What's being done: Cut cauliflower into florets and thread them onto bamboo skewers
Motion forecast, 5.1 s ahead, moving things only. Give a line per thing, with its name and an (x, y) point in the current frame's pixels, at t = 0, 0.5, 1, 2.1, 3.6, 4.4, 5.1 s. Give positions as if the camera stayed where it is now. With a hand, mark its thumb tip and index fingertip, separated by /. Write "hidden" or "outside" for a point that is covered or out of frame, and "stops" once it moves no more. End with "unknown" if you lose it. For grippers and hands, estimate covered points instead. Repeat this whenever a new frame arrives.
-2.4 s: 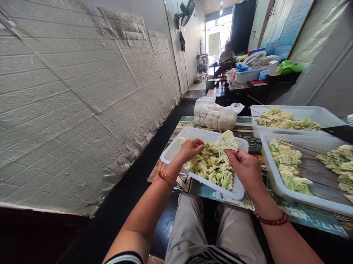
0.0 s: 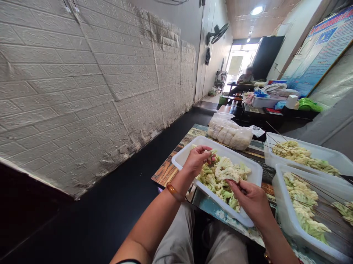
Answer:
left hand: (214, 153)/(211, 151) (214, 153)/(210, 150) (215, 154)/(211, 151) (217, 155)/(214, 158) (222, 161)/(221, 154) (224, 166)/(222, 150) (225, 169)/(223, 147)
right hand: (230, 183)/(243, 198) (230, 183)/(242, 199) (230, 182)/(245, 199) (231, 183)/(245, 200) (229, 177)/(231, 189) (233, 170)/(230, 166) (236, 167)/(229, 177)

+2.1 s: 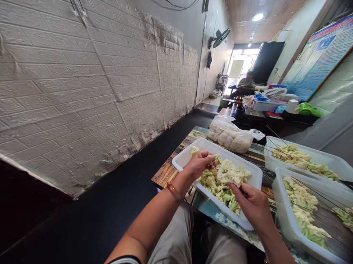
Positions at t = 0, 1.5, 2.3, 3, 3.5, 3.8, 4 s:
bamboo skewer loaded with cauliflower: (230, 174) (228, 170) (228, 166) (227, 167) (225, 167) (224, 166) (224, 165)
left hand: (218, 157)/(214, 160) (223, 163)/(222, 156) (225, 168)/(223, 152) (225, 171)/(224, 149) (225, 167)/(220, 149) stops
right hand: (232, 185)/(246, 203) (229, 179)/(231, 191) (234, 172)/(231, 168) (236, 170)/(229, 179) (230, 173)/(225, 181) (229, 170)/(225, 168) (227, 167)/(223, 164)

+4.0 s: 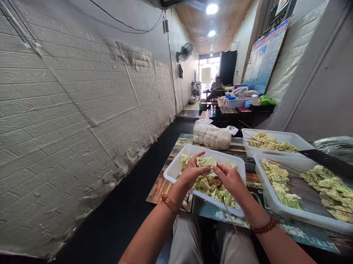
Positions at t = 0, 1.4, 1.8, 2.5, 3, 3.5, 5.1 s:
bamboo skewer loaded with cauliflower: (211, 166) (212, 168) (245, 151) outside (333, 170) (333, 180) (300, 201)
left hand: (211, 168)/(206, 153) (195, 151)/(206, 156) (194, 150)/(204, 152) (195, 145)/(205, 149) (197, 147)/(206, 150) (197, 146)/(206, 149) (199, 155)/(200, 155)
right hand: (214, 167)/(211, 165) (223, 190)/(220, 193) (243, 178)/(239, 181) (329, 179)/(330, 185) outside/(345, 200) outside/(348, 201) (272, 180)/(265, 175)

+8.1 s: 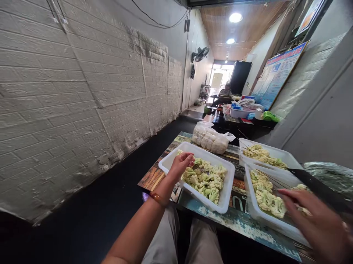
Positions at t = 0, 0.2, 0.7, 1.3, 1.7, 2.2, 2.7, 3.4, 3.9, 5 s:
bamboo skewer: hidden (224, 177) (226, 182) (233, 195) (228, 193) (227, 193) (225, 193) (223, 193) (217, 185) (219, 187)
pale cauliflower floret: hidden hidden hidden hidden hidden hidden (204, 162) (199, 158) (199, 158) (202, 158)
left hand: (193, 155)/(194, 156) (190, 154)/(193, 156) (192, 155)/(192, 160) (199, 155)/(198, 155) (202, 169)/(201, 170) (205, 176)/(207, 174) (206, 159)/(203, 159) (201, 161)/(202, 155) (200, 159)/(200, 156) (203, 160)/(202, 156)

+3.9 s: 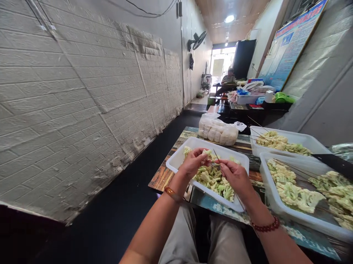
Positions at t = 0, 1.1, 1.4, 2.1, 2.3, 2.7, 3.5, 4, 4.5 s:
bamboo skewer: (232, 181) (234, 183) (233, 184) (230, 184) (228, 183) (228, 186) (230, 189) (229, 190) (232, 191)
pale cauliflower floret: (207, 153) (211, 154) (211, 154) (210, 155) (208, 156) (208, 157) (212, 158) (212, 159) (217, 162)
left hand: (209, 155)/(209, 151) (213, 155)/(210, 151) (215, 156)/(212, 152) (211, 154)/(209, 153) (210, 155)/(206, 154) (212, 156)/(208, 156) (209, 151)/(213, 152) (211, 155)/(210, 156) (216, 159)/(213, 161)
right hand: (220, 164)/(215, 160) (221, 169)/(212, 161) (220, 167)/(212, 161) (219, 169)/(212, 162) (217, 170)/(211, 164) (218, 169)/(212, 165) (218, 165)/(214, 162) (215, 167)/(212, 169) (218, 165)/(215, 170)

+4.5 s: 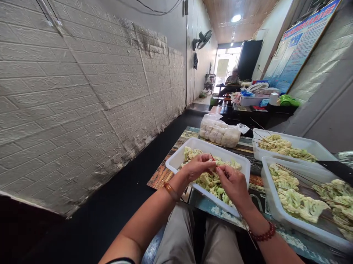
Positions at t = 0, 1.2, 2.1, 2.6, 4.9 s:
bamboo skewer: (232, 195) (239, 191) (239, 192) (232, 192) (226, 200)
pale cauliflower floret: (217, 164) (224, 160) (229, 160) (218, 163) (211, 167)
dark cleaver: (339, 169) (339, 169) (339, 169) (339, 169) (237, 151)
left hand: (217, 162)/(213, 164) (204, 169)/(204, 169) (209, 158)/(209, 158) (205, 156)/(206, 158) (204, 159)/(205, 158)
right hand: (218, 168)/(215, 172) (228, 164)/(224, 166) (228, 164)/(223, 168) (218, 169)/(221, 180) (271, 195)/(264, 175)

